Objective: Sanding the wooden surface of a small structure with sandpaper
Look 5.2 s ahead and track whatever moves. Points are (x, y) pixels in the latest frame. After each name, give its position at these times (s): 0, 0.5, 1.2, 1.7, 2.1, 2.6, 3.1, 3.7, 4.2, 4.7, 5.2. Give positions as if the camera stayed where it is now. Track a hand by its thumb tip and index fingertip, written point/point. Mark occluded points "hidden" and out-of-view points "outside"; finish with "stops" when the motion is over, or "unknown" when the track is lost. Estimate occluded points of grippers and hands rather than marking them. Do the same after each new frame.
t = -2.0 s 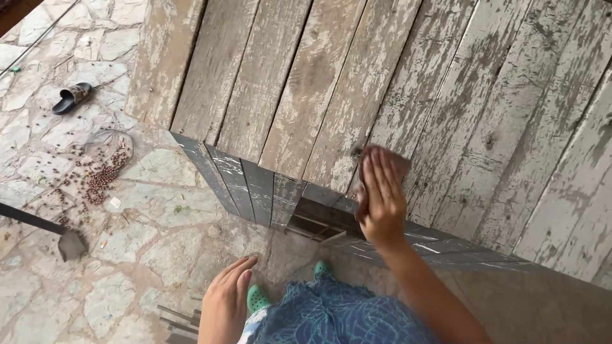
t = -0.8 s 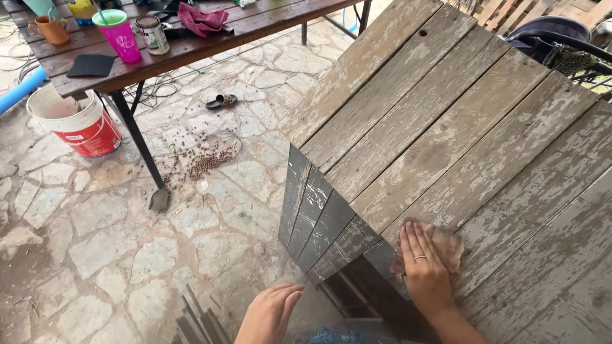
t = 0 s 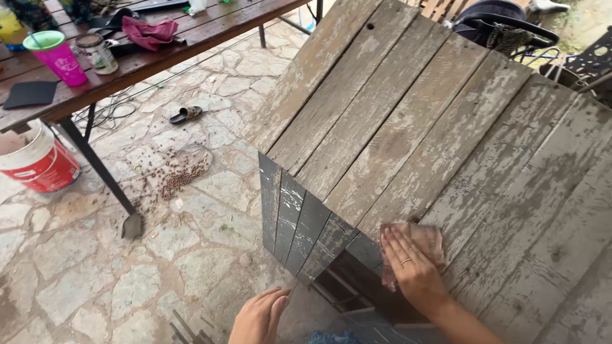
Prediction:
reddish-brown sandpaper sheet: (412, 251) (408, 245) (384, 257) (419, 220) (415, 219) (416, 218) (415, 217) (416, 218) (408, 217) (459, 175) (437, 174)
left hand: (285, 300)/(292, 292) (282, 300)/(290, 291) (290, 289)/(296, 286) (294, 288)/(301, 283) (299, 286)/(304, 278) (278, 281)/(286, 274) (249, 266)/(260, 264) (242, 270)/(251, 266) (258, 272)/(274, 271) (309, 280)/(320, 275) (318, 300)/(326, 295)
right hand: (403, 255)/(384, 235) (402, 252)/(381, 232) (374, 263)/(360, 248) (400, 227)/(393, 201) (383, 236)/(391, 201) (393, 227)/(393, 200) (387, 221)/(393, 196) (393, 224)/(392, 198) (380, 226)/(381, 203) (452, 200)/(446, 168) (430, 182)/(407, 172)

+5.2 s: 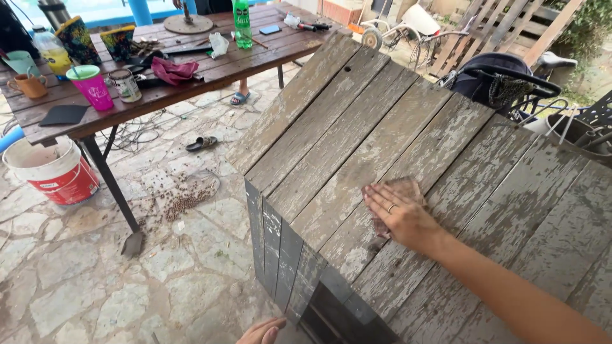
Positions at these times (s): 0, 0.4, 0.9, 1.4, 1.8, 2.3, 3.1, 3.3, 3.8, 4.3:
reddish-brown sandpaper sheet: (396, 203) (394, 203) (393, 203) (394, 204) (394, 204) (387, 205) (395, 219) (397, 218) (412, 208) (479, 131)
left hand: (276, 326)/(288, 323) (286, 325)/(297, 321) (286, 320)/(296, 319) (265, 293)/(280, 295) (246, 274)/(259, 280) (266, 270)/(280, 277) (296, 310)/(307, 307) (303, 310)/(312, 306) (289, 311)/(302, 308) (277, 305)/(290, 302)
right hand: (390, 210)/(368, 199) (390, 214)/(366, 198) (385, 217)/(365, 200) (379, 216)/(365, 197) (390, 212)/(367, 192) (366, 215)/(359, 197) (399, 230)/(368, 217) (396, 230)/(369, 216) (398, 223)/(384, 211) (467, 144)/(457, 124)

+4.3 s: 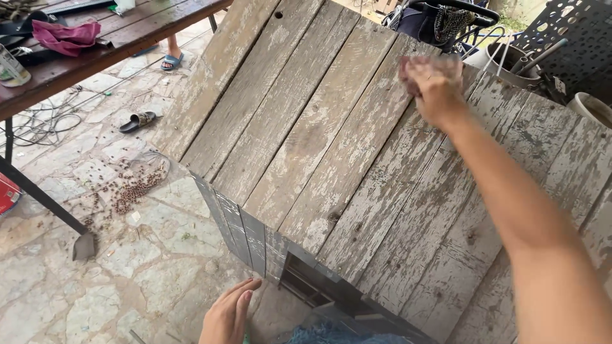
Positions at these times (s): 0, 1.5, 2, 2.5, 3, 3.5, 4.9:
reddish-brown sandpaper sheet: (430, 75) (410, 82) (419, 75) (407, 86) (396, 113) (399, 116) (371, 158)
left hand: (246, 291)/(261, 283) (234, 298)/(247, 287) (241, 298)/(255, 288) (244, 297)/(256, 287) (245, 297)/(258, 288) (247, 293)/(258, 283) (253, 283)/(265, 276)
right hand: (419, 91)/(407, 70) (403, 95)/(389, 100) (411, 90)/(394, 77) (397, 97)/(379, 79) (389, 123)/(367, 111) (387, 132)/(373, 111) (352, 165)/(363, 179)

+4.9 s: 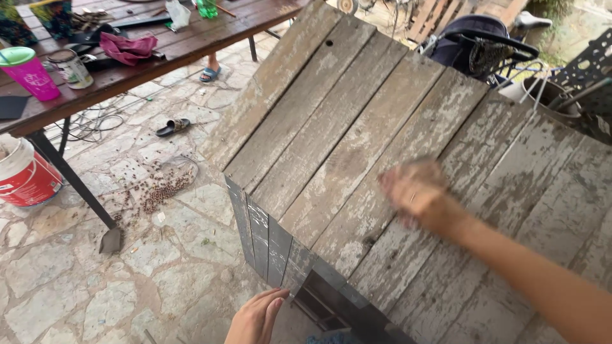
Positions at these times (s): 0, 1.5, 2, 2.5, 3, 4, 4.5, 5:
reddish-brown sandpaper sheet: (413, 187) (402, 170) (488, 111) (495, 96) (488, 90) (440, 115) (433, 159) (404, 211)
left hand: (279, 299)/(290, 292) (268, 296)/(282, 294) (270, 301)/(283, 296) (265, 305)/(280, 299) (270, 297)/(283, 295) (255, 299)/(267, 295) (261, 299)/(273, 297) (268, 304)/(281, 301)
right hand: (393, 191)/(402, 207) (391, 184)/(373, 176) (459, 122)/(458, 100) (479, 110)/(461, 100) (461, 103)/(468, 70) (424, 130)/(415, 123) (406, 180)/(411, 151) (387, 235)/(410, 190)

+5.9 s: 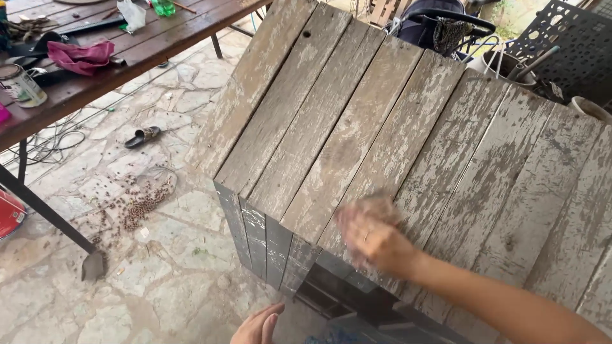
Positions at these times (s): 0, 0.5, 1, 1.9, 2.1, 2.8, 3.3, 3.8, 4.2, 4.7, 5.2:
reddish-brown sandpaper sheet: (369, 224) (366, 232) (371, 259) (341, 255) (357, 253) (356, 251) (378, 264) (363, 269) (328, 281) (328, 293) (334, 296)
left hand: (273, 314)/(286, 312) (256, 317)/(269, 308) (242, 292)/(258, 288) (240, 295)/(255, 289) (236, 292)/(252, 287) (249, 290)/(264, 288) (253, 293)/(267, 292) (270, 296)/(283, 295) (276, 292)/(282, 265) (316, 309)/(316, 298) (317, 308)/(320, 300)
right hand: (358, 234)/(348, 226) (357, 251)/(346, 237) (348, 266)/(338, 256) (329, 254)/(321, 240) (345, 253)/(335, 240) (341, 247)/(332, 234) (357, 270)/(350, 258) (347, 268)/(336, 256) (338, 269)/(330, 270) (358, 264)/(350, 290) (364, 291)/(363, 282)

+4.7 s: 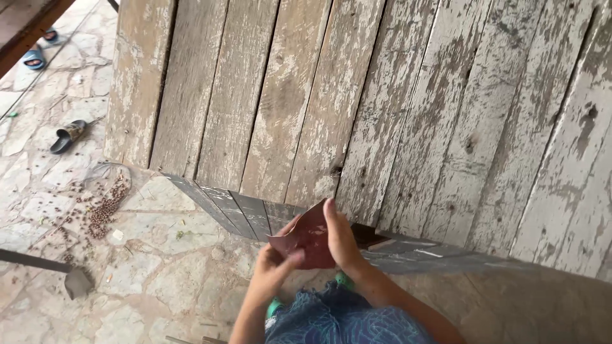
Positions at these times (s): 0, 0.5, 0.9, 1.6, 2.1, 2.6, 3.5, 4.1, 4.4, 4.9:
reddish-brown sandpaper sheet: (306, 239) (312, 241) (331, 266) (268, 183) (293, 101) (309, 112) (314, 120) (302, 149) (288, 112) (296, 128)
left hand: (299, 257)/(298, 245) (299, 256)/(300, 247) (343, 293)/(324, 285) (301, 192)/(296, 168) (320, 104)/(330, 77) (331, 122)/(348, 91) (329, 131)/(354, 99) (306, 160)/(340, 130) (303, 133)/(325, 101) (320, 135)/(328, 110)
right hand: (327, 204)/(326, 230) (340, 227)/(337, 219) (341, 277)/(330, 263) (426, 216)/(427, 200) (432, 195)/(443, 185) (430, 200)/(442, 189) (433, 200)/(443, 189) (428, 199)/(440, 188) (427, 202)/(437, 190) (421, 196)/(434, 183)

